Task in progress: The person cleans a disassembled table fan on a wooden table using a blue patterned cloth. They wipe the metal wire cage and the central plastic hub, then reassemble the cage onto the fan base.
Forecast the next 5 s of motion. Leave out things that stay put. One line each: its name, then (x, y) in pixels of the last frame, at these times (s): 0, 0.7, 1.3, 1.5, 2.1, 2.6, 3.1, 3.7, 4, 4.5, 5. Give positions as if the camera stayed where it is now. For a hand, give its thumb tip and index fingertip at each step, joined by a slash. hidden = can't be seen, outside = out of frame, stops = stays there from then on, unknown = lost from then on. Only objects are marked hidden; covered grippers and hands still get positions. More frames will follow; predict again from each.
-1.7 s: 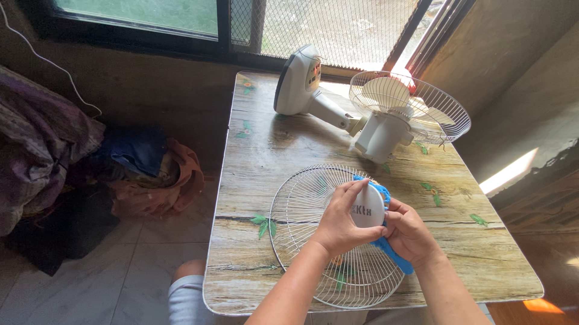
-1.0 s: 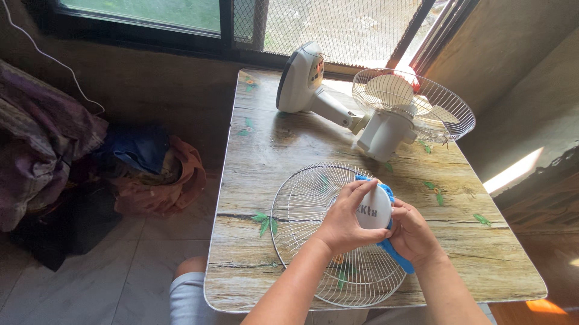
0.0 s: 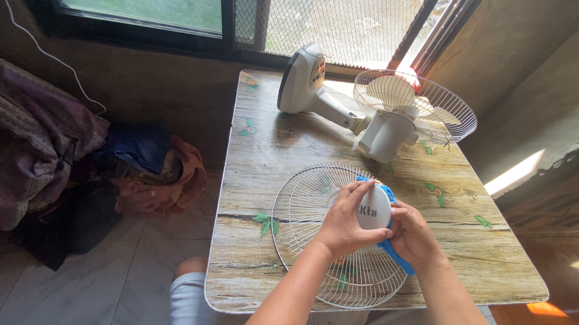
white round hub cap with logo: (373, 209) (371, 208) (371, 207) (370, 207) (370, 207) (373, 209) (372, 207) (374, 208) (370, 207) (350, 199) (345, 198)
blue patterned cloth: (392, 219) (391, 219) (391, 218) (390, 217) (389, 217) (391, 218) (392, 218) (393, 219) (389, 219) (382, 209) (381, 196)
left hand: (388, 235)/(372, 180) (389, 234)/(369, 179) (388, 234)/(368, 179) (388, 233)/(367, 178) (385, 232)/(369, 179) (387, 237)/(372, 181) (389, 235)/(370, 181) (388, 237)/(373, 182) (387, 234)/(368, 179) (350, 193)/(350, 173) (333, 181)/(355, 179)
right hand: (391, 210)/(377, 201) (390, 209)/(377, 199) (390, 209)/(379, 197) (390, 206)/(378, 199) (388, 210)/(376, 203) (391, 208)/(376, 201) (391, 209)/(377, 200) (390, 212)/(377, 200) (389, 206)/(377, 199) (403, 204)/(388, 192) (361, 188)/(360, 181)

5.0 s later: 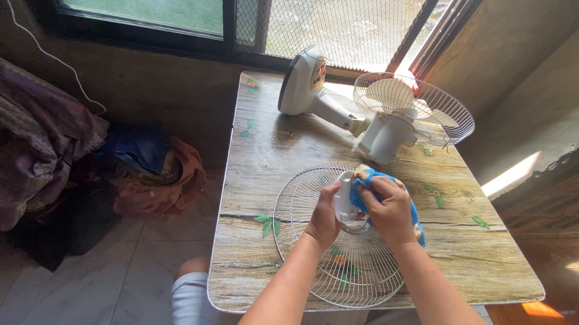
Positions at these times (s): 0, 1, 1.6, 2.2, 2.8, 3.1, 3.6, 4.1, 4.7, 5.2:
white round hub cap with logo: (346, 199) (349, 202) (355, 196) (357, 195) (347, 200) (350, 196) (346, 202) (269, 194) (258, 192) (256, 193)
blue patterned cloth: (383, 197) (357, 198) (364, 208) (370, 210) (376, 210) (380, 203) (379, 211) (431, 225) (438, 226) (438, 226)
left hand: (334, 182)/(356, 179) (343, 187)/(362, 184) (353, 191)/(369, 179) (358, 194)/(369, 179) (341, 185)/(359, 180) (344, 183)/(363, 180) (350, 191)/(357, 176) (289, 203)/(266, 176) (275, 197)/(255, 176) (270, 203)/(249, 176)
right hand: (363, 188)/(362, 182) (359, 192)/(360, 182) (365, 183)/(366, 184) (369, 188)/(368, 187) (378, 200)/(375, 196) (369, 208)/(368, 200) (383, 212)/(380, 203) (451, 215)/(453, 210) (411, 225)/(410, 222) (402, 224)/(409, 214)

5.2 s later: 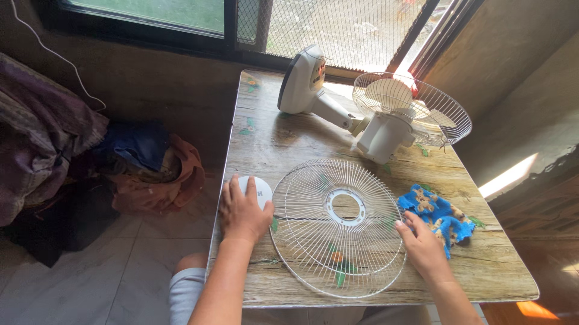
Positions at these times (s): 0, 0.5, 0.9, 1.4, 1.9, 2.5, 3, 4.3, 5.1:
white round hub cap with logo: (255, 192) (230, 186) (234, 163) (285, 165) (283, 161) (284, 146) (282, 144) (279, 110) (280, 105)
round wire front fan cage: (339, 227) (313, 213) (282, 193) (280, 188) (280, 180) (283, 166) (279, 165) (275, 128) (276, 125)
white table fan body: (377, 123) (377, 123) (377, 123) (377, 123) (377, 123) (377, 125) (384, 133) (401, 166) (386, 161)
left hand: (269, 203)/(249, 176) (231, 180)/(219, 160) (233, 152)/(222, 139) (282, 158)/(270, 148) (312, 206)/(296, 183) (306, 199)/(294, 172) (305, 209)/(287, 168) (263, 162)/(272, 141) (380, 200)/(373, 198)
right hand: (399, 224)/(406, 214) (363, 224)/(374, 213) (326, 215)/(339, 201) (318, 223)/(334, 199) (317, 218)/(331, 194) (407, 150)/(417, 132) (413, 161)/(417, 155) (427, 211)/(436, 196) (369, 236)/(388, 202)

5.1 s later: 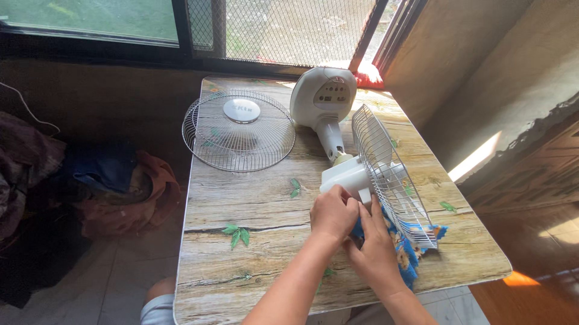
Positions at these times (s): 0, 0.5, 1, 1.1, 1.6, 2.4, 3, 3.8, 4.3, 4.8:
blue patterned cloth: (404, 246) (406, 251) (419, 240) (425, 238) (411, 239) stops
white table fan body: (353, 160) (354, 163) (342, 165) (337, 167) (327, 174) (323, 174) (320, 175) stops
thin red wire tie: hidden hidden hidden hidden (310, 263) (318, 266) (231, 258) (237, 251) stops
left hand: (352, 199)/(346, 197) (379, 201)/(358, 206) (348, 198)/(337, 206) (334, 198)/(324, 209) (295, 214)/(292, 211) (315, 269)/(312, 265) (237, 253)/(235, 250) (335, 230)/(320, 191) (344, 254)/(342, 247) (344, 252)/(344, 253)
right hand: (344, 236)/(359, 200) (354, 271)/(358, 238) (399, 264)/(400, 247) (408, 256)/(411, 240) (408, 234)/(404, 226) (341, 285)/(342, 273) (344, 285)/(346, 275) (371, 193)/(373, 188) (352, 185)/(357, 190) (351, 188)/(354, 190)

